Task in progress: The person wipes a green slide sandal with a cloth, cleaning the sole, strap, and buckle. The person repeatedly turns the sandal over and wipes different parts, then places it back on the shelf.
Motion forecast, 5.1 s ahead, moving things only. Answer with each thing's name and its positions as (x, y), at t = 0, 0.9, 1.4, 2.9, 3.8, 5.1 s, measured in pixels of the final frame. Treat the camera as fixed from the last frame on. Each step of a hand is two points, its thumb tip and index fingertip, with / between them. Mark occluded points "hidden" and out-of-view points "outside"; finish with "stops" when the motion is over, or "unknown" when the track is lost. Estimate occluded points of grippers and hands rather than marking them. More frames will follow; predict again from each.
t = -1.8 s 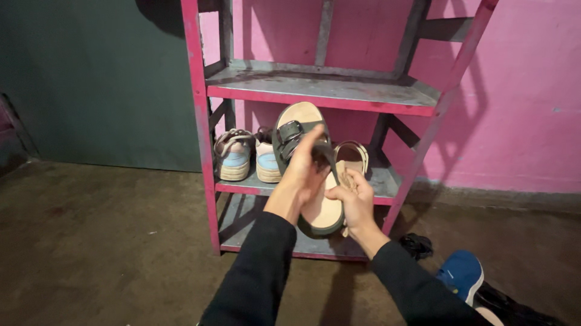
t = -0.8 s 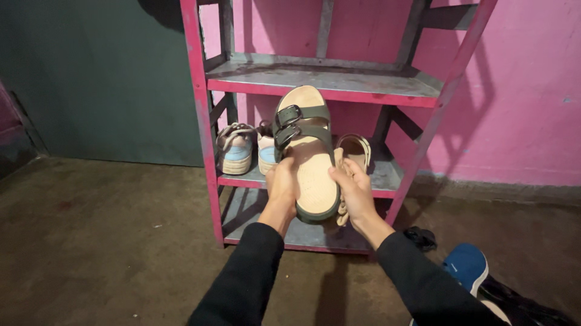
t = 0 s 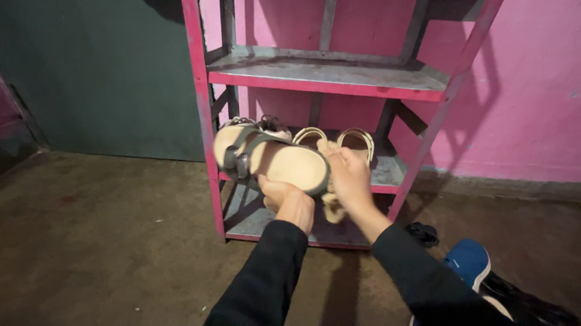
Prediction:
green slide sandal with two buckles: (270, 161) (309, 166) (293, 154) (354, 169) (305, 160) (285, 165)
beige cleaning cloth: (330, 177) (341, 158) (324, 187) hidden (321, 160) (294, 187)
left hand: (256, 174)/(276, 176) (300, 167)/(304, 171) (282, 149)/(287, 163) (347, 175)/(331, 170) (310, 163)/(283, 164) (288, 162)/(262, 180)
right hand: (332, 154)/(326, 160) (340, 146)/(344, 135) (308, 188)/(308, 180) (357, 160)/(354, 154) (311, 181)/(310, 168) (287, 210)/(298, 190)

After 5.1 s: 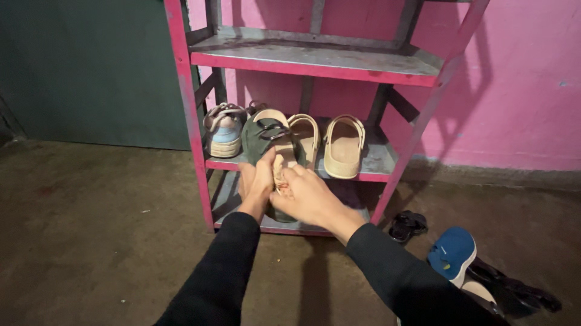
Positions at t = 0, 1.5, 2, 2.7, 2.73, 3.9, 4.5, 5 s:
green slide sandal with two buckles: (272, 152) (286, 154) (305, 141) (328, 176) (327, 176) (262, 142) (262, 141) (300, 141)
beige cleaning cloth: (281, 175) (313, 138) (286, 151) (370, 128) (364, 129) (270, 165) (294, 130) (344, 140)
left hand: (275, 149)/(249, 168) (279, 142)/(279, 133) (289, 142)/(283, 125) (333, 189)/(326, 141) (329, 187)/(322, 141) (245, 130)/(281, 139) (233, 143)/(256, 126) (267, 134)/(302, 124)
right hand: (274, 198)/(286, 178) (305, 157)/(319, 130) (295, 162)/(291, 143) (374, 112)/(379, 101) (367, 114)/(372, 103) (287, 174)/(276, 159) (299, 141)/(301, 121) (342, 126)/(333, 128)

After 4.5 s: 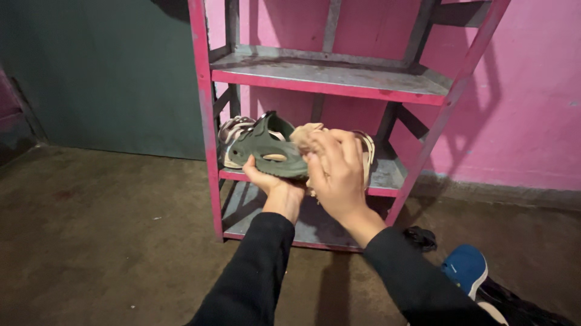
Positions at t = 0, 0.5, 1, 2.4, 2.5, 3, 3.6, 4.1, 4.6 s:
green slide sandal with two buckles: (275, 152) (313, 152) (318, 171) (307, 177) (308, 179) (309, 175) (296, 164) (334, 184) (321, 164)
beige cleaning cloth: (309, 143) (355, 153) (355, 179) (325, 159) (332, 152) (344, 161) (323, 176) (379, 173) (356, 161)
left hand: (248, 154)/(269, 137) (281, 146)/(314, 137) (290, 166)/(308, 166) (291, 170)/(295, 166) (294, 171)/(299, 168) (290, 171)/(293, 169) (277, 171)/(280, 164) (314, 180)/(319, 175) (296, 160)/(299, 148)
right hand: (312, 154)/(316, 134) (353, 139)/(344, 141) (337, 167)/(345, 157) (330, 164)/(331, 148) (340, 157)/(342, 142) (349, 151)/(356, 140) (325, 180)/(326, 170) (387, 157)/(389, 152) (354, 164)/(353, 163)

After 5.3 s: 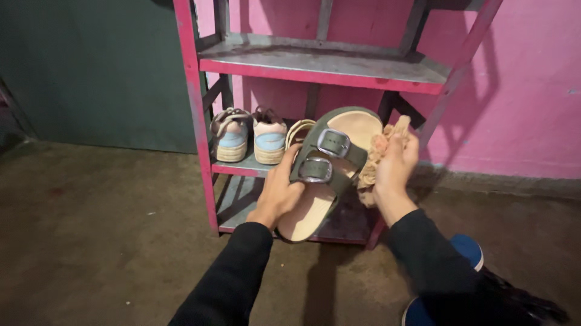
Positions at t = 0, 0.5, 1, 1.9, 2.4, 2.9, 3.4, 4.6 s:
green slide sandal with two buckles: (327, 170) (319, 169) (317, 181) (342, 157) (333, 177) (320, 157) (303, 145) (298, 145)
beige cleaning cloth: (379, 157) (354, 148) (351, 154) (364, 176) (374, 127) (381, 158) (323, 135) (293, 136)
left hand: (297, 183)/(298, 143) (314, 193)/(305, 145) (308, 190)/(301, 153) (313, 187)/(307, 170) (317, 189)/(325, 154) (297, 174)/(287, 139) (291, 152)/(276, 131) (301, 158)/(270, 131)
right hand: (397, 135)/(393, 131) (360, 135)/(356, 119) (327, 151)/(317, 133) (309, 170)/(295, 153) (379, 133)/(380, 112) (415, 132)/(407, 131) (323, 146)/(326, 121) (301, 164)/(290, 134)

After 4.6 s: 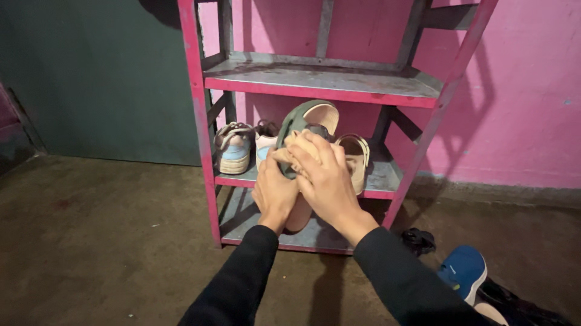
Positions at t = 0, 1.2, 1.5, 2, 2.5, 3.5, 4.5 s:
green slide sandal with two buckles: (300, 158) (307, 169) (276, 160) (267, 166) (292, 167) (287, 177) (302, 184)
beige cleaning cloth: (295, 150) (341, 148) (305, 162) (296, 166) (319, 159) (315, 157) (332, 169)
left hand: (302, 171)/(272, 145) (280, 170)/(288, 176) (254, 167)/(267, 168) (252, 172)/(260, 178) (274, 170)/(284, 173) (287, 181)/(291, 185) (291, 176)/(294, 176)
right hand: (302, 177)/(292, 148) (333, 151)/(348, 128) (310, 175)/(305, 156) (296, 178)/(296, 165) (321, 164)/(322, 156) (311, 172)/(319, 149) (330, 173)/(325, 172)

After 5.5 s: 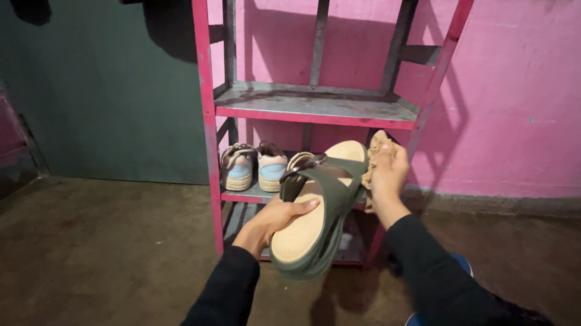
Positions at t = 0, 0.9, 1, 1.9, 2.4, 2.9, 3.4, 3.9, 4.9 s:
green slide sandal with two buckles: (320, 204) (289, 171) (296, 169) (338, 187) (325, 177) (339, 192) (338, 198) (303, 182) (273, 252)
beige cleaning cloth: (377, 163) (338, 206) (346, 181) (375, 147) (314, 179) (375, 162) (386, 172) (343, 208) (298, 289)
left hand: (316, 202)/(321, 193) (281, 178)/(256, 161) (293, 180)/(261, 155) (322, 204)/(318, 169) (307, 202)/(291, 176) (316, 207)/(305, 173) (322, 207)/(301, 177) (288, 190)/(262, 174) (262, 274)/(250, 245)
right hand: (386, 145)/(384, 144) (339, 188)/(330, 177) (353, 166)/(348, 153) (381, 147)/(376, 130) (322, 192)/(302, 175) (384, 161)/(381, 142) (390, 161)/(389, 150) (338, 201)/(328, 188) (289, 278)/(295, 240)

